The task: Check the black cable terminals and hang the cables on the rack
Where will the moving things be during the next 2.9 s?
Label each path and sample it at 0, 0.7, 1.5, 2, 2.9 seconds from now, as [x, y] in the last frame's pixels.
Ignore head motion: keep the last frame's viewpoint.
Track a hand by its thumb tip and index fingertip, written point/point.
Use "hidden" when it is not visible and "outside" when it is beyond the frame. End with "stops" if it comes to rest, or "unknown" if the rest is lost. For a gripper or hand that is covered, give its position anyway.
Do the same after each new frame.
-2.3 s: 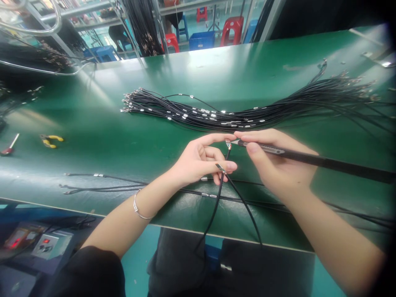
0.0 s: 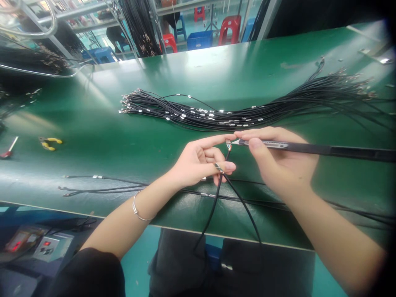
long black craft knife: [314, 149] [312, 167] [297, 187] [281, 194] [314, 161]
right hand: [249, 140]/[241, 138] [244, 149]/[239, 147] [235, 155]/[232, 152] [235, 155]/[230, 154] [253, 144]/[246, 137]

